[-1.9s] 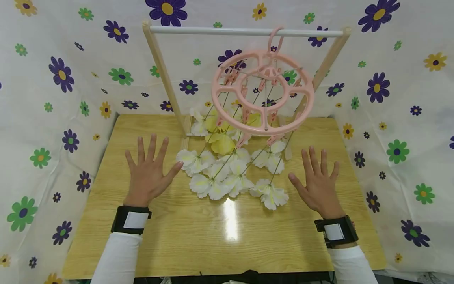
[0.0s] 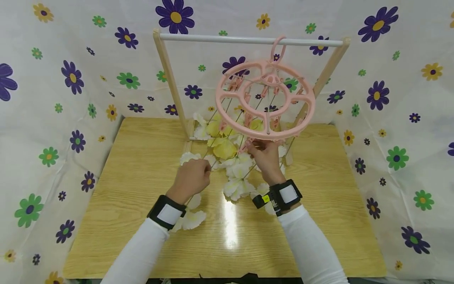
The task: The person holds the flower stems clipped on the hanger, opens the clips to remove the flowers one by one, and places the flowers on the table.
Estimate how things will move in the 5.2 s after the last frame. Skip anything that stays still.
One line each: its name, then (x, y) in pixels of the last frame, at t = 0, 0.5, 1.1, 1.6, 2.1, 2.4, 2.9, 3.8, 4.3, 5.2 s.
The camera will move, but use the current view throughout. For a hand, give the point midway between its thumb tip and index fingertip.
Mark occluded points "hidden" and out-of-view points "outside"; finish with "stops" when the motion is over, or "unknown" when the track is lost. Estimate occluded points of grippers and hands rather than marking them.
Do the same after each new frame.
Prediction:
white artificial flower: (190, 213) (113, 212) (110, 219) (114, 222) (116, 222) (96, 219) stops
white artificial flower: (240, 184) (240, 184) (240, 184) (240, 184) (240, 184) (240, 184) (240, 184) (235, 198) (235, 203) (229, 208)
left hand: (202, 170) (122, 166) (111, 166) (113, 170) (126, 165) (153, 161) (198, 172) (249, 164) (249, 166) (242, 171)
right hand: (239, 140) (235, 141) (239, 143) (252, 156) (270, 154) (274, 147) (265, 141) (259, 144) stops

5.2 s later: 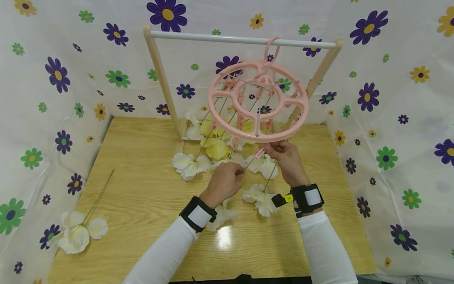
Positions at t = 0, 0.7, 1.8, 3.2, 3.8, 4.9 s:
white artificial flower: (223, 209) (143, 217) (107, 232) (105, 227) stops
white artificial flower: (264, 192) (264, 192) (264, 192) (264, 192) (251, 216) (185, 225)
left hand: (236, 172) (152, 171) (112, 183) (244, 168) (256, 172) (187, 183)
right hand: (255, 144) (256, 142) (282, 139) (274, 133) (273, 136) (278, 130)

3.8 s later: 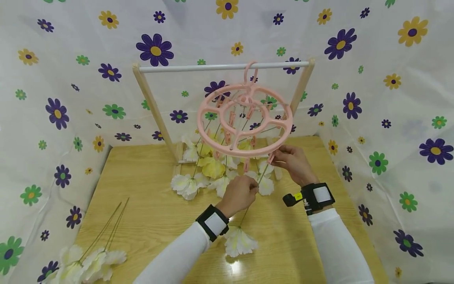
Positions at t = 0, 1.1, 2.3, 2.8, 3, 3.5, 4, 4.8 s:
white artificial flower: (240, 231) (167, 247) (125, 259) (124, 251) stops
white artificial flower: (192, 181) (192, 181) (192, 181) (192, 181) (192, 181) (197, 183) (196, 199) (198, 210)
left hand: (250, 186) (182, 203) (130, 205) (147, 188) (178, 163) (199, 154) (200, 168) (205, 179)
right hand: (263, 150) (268, 143) (268, 146) (270, 150) (272, 153) (261, 170) (214, 183) (212, 161)

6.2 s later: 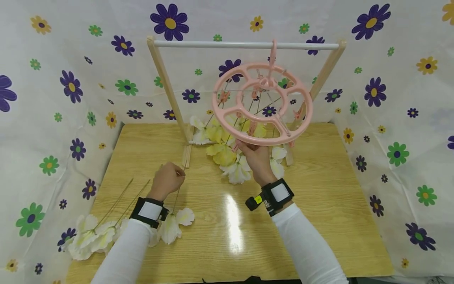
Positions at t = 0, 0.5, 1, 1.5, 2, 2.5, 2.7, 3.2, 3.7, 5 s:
white artificial flower: (172, 217) (157, 226) (158, 226) (163, 219) stops
white artificial flower: (237, 166) (237, 166) (237, 166) (237, 166) (237, 166) (246, 168) (245, 169) (235, 182) (221, 187) (206, 193)
left hand: (180, 173) (161, 181) (163, 181) (196, 174) (230, 162) (238, 144) (240, 145) (236, 153) (229, 154) (226, 155)
right hand: (231, 138) (226, 140) (231, 161) (239, 169) (245, 167) (254, 169) (251, 170) (234, 166) (242, 163) (242, 130)

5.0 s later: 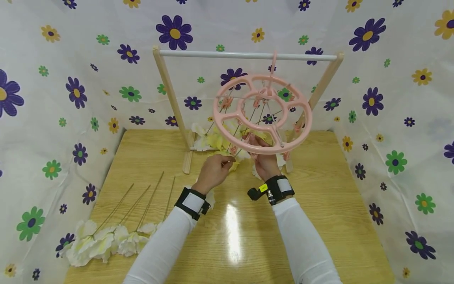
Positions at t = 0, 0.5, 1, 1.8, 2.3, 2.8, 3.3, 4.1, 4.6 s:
white artificial flower: (208, 197) (174, 200) (124, 200) (118, 213) (120, 208) (108, 199) stops
yellow artificial flower: (231, 159) (231, 159) (231, 159) (231, 159) (231, 159) (231, 159) (231, 154) (230, 163) (225, 175)
left hand: (227, 160) (197, 164) (133, 156) (117, 173) (124, 171) (187, 146) (224, 132) (227, 140) (227, 149)
right hand: (243, 136) (250, 137) (248, 134) (255, 157) (264, 164) (263, 170) (258, 176) (245, 179) (234, 166)

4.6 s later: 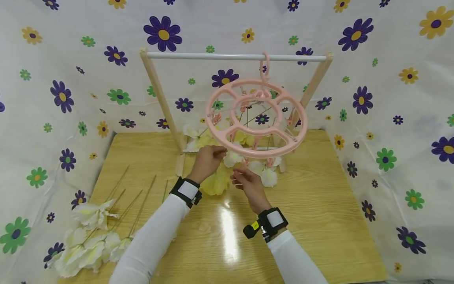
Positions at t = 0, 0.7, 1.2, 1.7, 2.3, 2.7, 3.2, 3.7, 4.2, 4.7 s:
yellow artificial flower: (216, 179) (211, 192) (211, 194) (199, 203) (145, 192) (123, 202) (121, 210) (111, 199) stops
left hand: (220, 151) (221, 160) (221, 163) (211, 176) (152, 159) (127, 163) (123, 170) (152, 152) (205, 143) (212, 145)
right hand: (227, 168) (230, 140) (232, 137) (239, 136) (232, 136) (227, 146) (228, 165) (227, 172) (226, 176) (226, 178)

